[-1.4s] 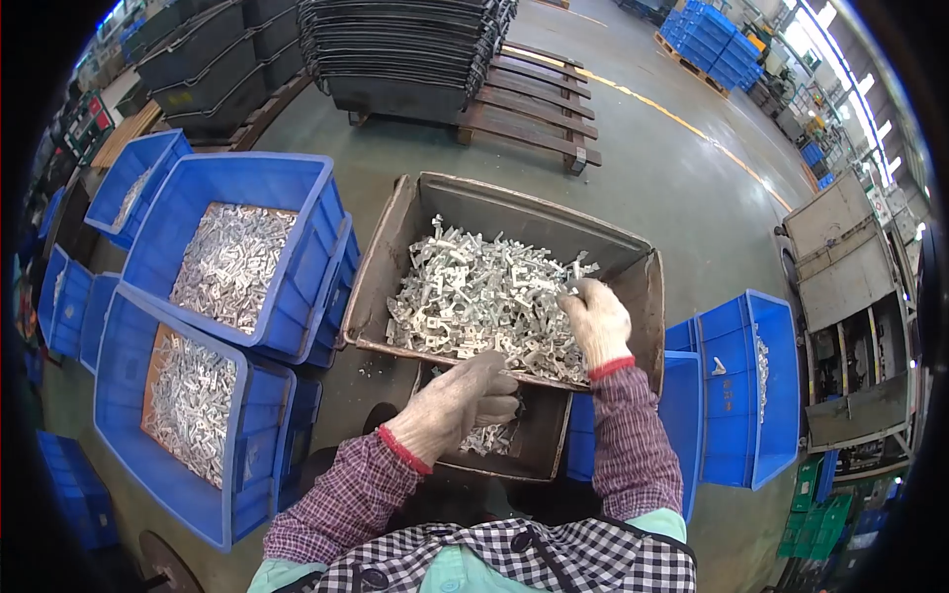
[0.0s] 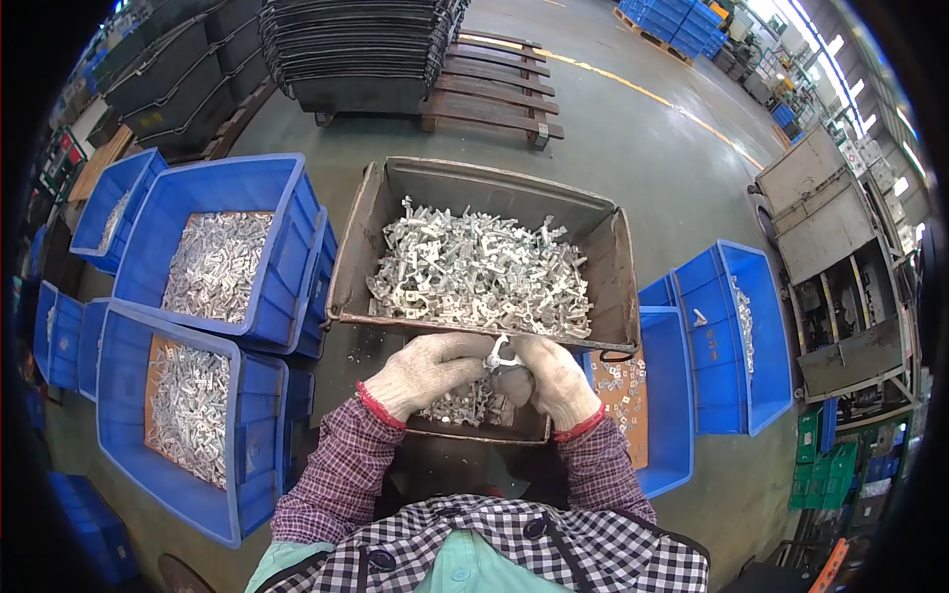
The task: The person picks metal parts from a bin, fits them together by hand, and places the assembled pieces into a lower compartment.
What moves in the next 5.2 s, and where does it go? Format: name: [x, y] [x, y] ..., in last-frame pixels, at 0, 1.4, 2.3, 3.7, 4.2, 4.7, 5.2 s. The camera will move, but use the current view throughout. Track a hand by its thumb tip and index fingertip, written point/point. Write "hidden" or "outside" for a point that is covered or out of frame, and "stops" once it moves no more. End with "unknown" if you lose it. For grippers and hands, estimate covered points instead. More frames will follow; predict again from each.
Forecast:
left hand: [482, 370]/[491, 351] [477, 353]/[476, 333] [384, 283]/[421, 285] [409, 282]/[434, 288] [397, 274]/[424, 279] [392, 281]/[417, 282] [448, 314]/[455, 301]
right hand: [519, 344]/[505, 353] [535, 333]/[518, 329] [497, 390]/[506, 368] [546, 267]/[557, 247] [530, 271]/[535, 255] [520, 281]/[529, 277] [490, 329]/[478, 331]

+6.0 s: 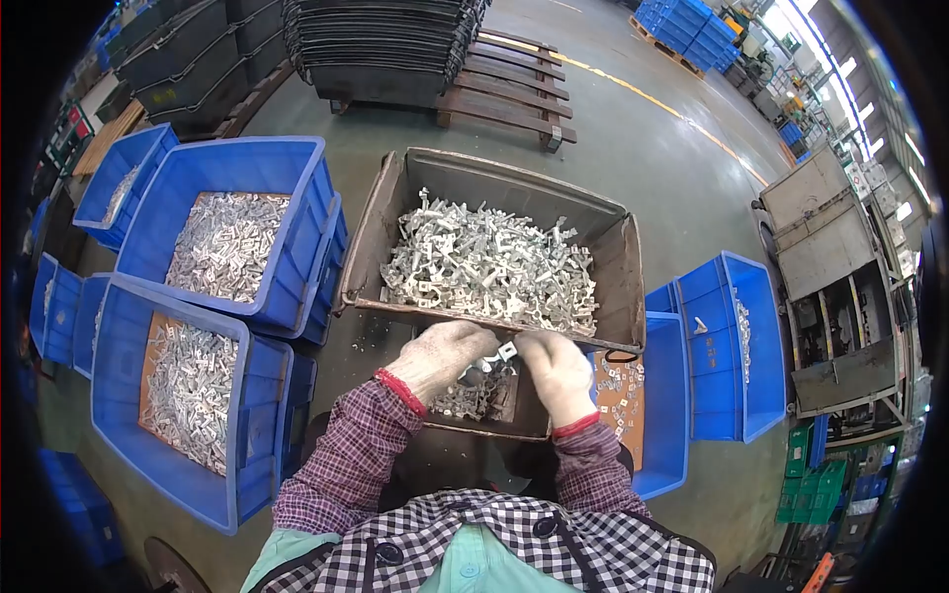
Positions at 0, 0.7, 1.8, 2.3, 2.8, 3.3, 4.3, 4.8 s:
silver forked metal casting: [494, 360] [482, 349] [473, 337] hidden hidden hidden hidden hidden
silver forked metal casting: hidden hidden hidden hidden hidden [501, 316] [529, 344] [517, 351]
left hand: [485, 353]/[493, 355] [485, 313]/[498, 327] [461, 290]/[487, 316] [503, 332]/[494, 319] [487, 322]/[484, 320] [482, 304]/[482, 298] [496, 337]/[487, 328] [486, 317]/[485, 328]
right hand: [523, 350]/[526, 336] [551, 323]/[531, 342] [630, 347]/[625, 373] [578, 336]/[578, 327] [506, 274]/[515, 271] [527, 309]/[531, 303] [561, 319]/[546, 316] [548, 331]/[542, 320]

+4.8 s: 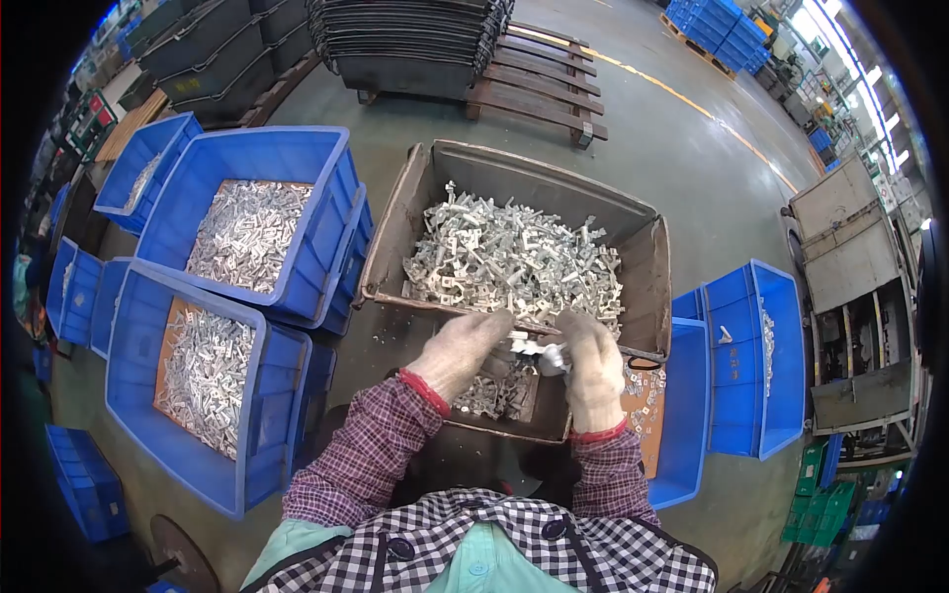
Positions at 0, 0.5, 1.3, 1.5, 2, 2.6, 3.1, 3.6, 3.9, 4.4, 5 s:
silver forked metal casting: [538, 351] [561, 360] [538, 354] [542, 360] hidden hidden hidden hidden hidden hidden hidden
silver forked metal casting: hidden hidden hidden hidden hidden hidden hidden [535, 340] [518, 356] [525, 389] [512, 386]
left hand: [508, 315]/[507, 325] [224, 223]/[259, 218] [513, 337]/[513, 347] [521, 340]/[523, 355] [519, 350]/[507, 341] [530, 334]/[521, 329] [526, 338]/[517, 331] [514, 316]/[543, 323] [524, 321]/[542, 333] [538, 381]/[537, 397] [529, 376]/[532, 391]
right hand: [570, 333]/[565, 321] [595, 335]/[585, 329] [574, 323]/[550, 326] [575, 333]/[549, 332] [683, 361]/[690, 350] [584, 277]/[588, 273] [595, 275]/[593, 273] [554, 336]/[547, 320] [593, 328]/[579, 318] [554, 341]/[537, 342] [554, 344]/[550, 327]

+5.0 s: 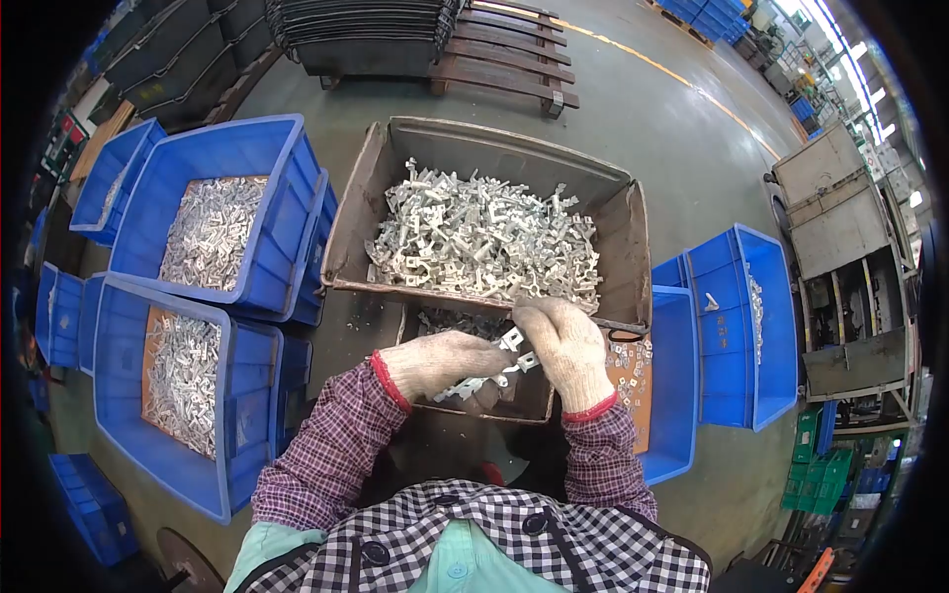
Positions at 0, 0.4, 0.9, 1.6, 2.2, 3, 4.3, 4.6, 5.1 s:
silver forked metal casting: [486, 375] [481, 376] [523, 334] [499, 327] [521, 288] hidden hidden hidden hidden
left hand: [503, 364]/[509, 378] [499, 352]/[497, 360] [486, 304]/[491, 314] [488, 305]/[492, 307] [504, 296]/[506, 274] [395, 235]/[400, 224] [461, 276]/[472, 269] [502, 303]/[507, 293] [492, 298]/[489, 291]
right hand: [530, 326]/[525, 308] [508, 335]/[502, 321] [559, 301]/[539, 305] [550, 283]/[526, 289] [559, 258]/[522, 263] [685, 326]/[694, 322] [598, 282]/[588, 263] [576, 299]/[531, 300] [657, 326]/[666, 310]

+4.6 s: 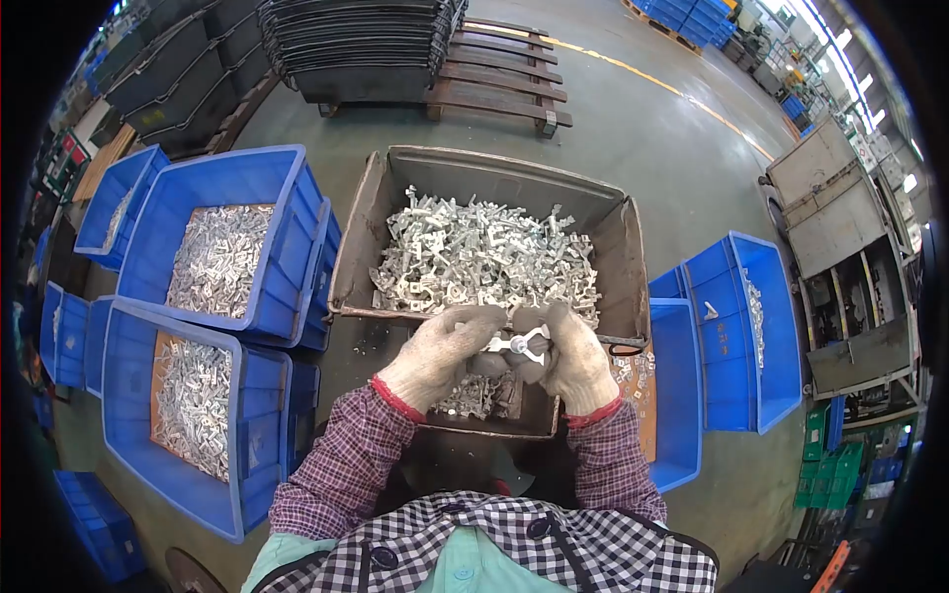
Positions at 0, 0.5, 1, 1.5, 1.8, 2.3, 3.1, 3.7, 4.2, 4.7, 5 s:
silver forked metal casting: [517, 344] [506, 351] [506, 355] [517, 347] [488, 356] hidden hidden hidden hidden hidden hidden
silver forked metal casting: hidden hidden hidden hidden hidden hidden hidden [480, 325] [489, 344] [487, 327] [488, 371]
left hand: [490, 321]/[498, 313] [483, 318]/[482, 312] [480, 323]/[493, 333] [482, 331]/[485, 328] [470, 318]/[476, 319] [266, 272]/[329, 251] [330, 257]/[365, 255] [432, 288]/[447, 293] [460, 312]/[468, 314] [459, 307]/[479, 306] [444, 299]/[452, 297]
right hand: [560, 314]/[519, 318] [644, 334]/[652, 318] [520, 362]/[515, 344] [541, 340]/[525, 334] [505, 355]/[506, 336] [499, 398]/[511, 370] [451, 269]/[468, 265] [503, 354]/[491, 351] [518, 349]/[507, 339] [517, 324]/[503, 325] [509, 362]/[510, 349]

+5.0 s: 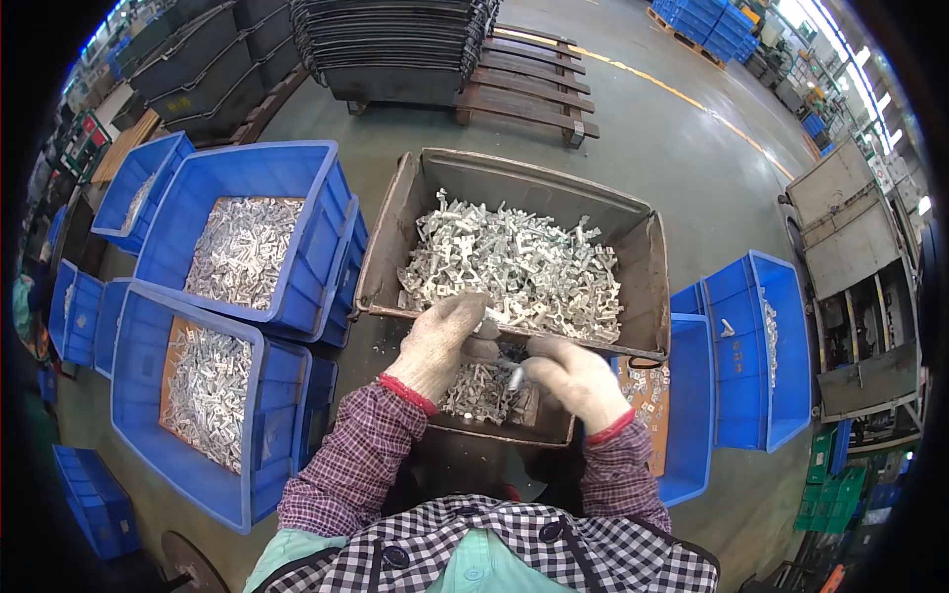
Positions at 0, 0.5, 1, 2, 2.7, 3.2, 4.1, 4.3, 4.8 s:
left hand: [475, 301]/[482, 299] [507, 325]/[525, 333] [521, 346]/[517, 332] [224, 372]/[218, 372] [455, 290]/[457, 286] [460, 273]/[461, 270] [464, 286]/[468, 285] [465, 284]/[471, 284] [494, 323]/[489, 271]
right hand: [536, 366]/[536, 353] [517, 354]/[519, 333] [534, 344]/[521, 339] [548, 368]/[538, 371] [637, 326]/[634, 320] [580, 319]/[587, 305] [569, 258]/[557, 266] [526, 273]/[529, 286] [528, 241]/[518, 259]

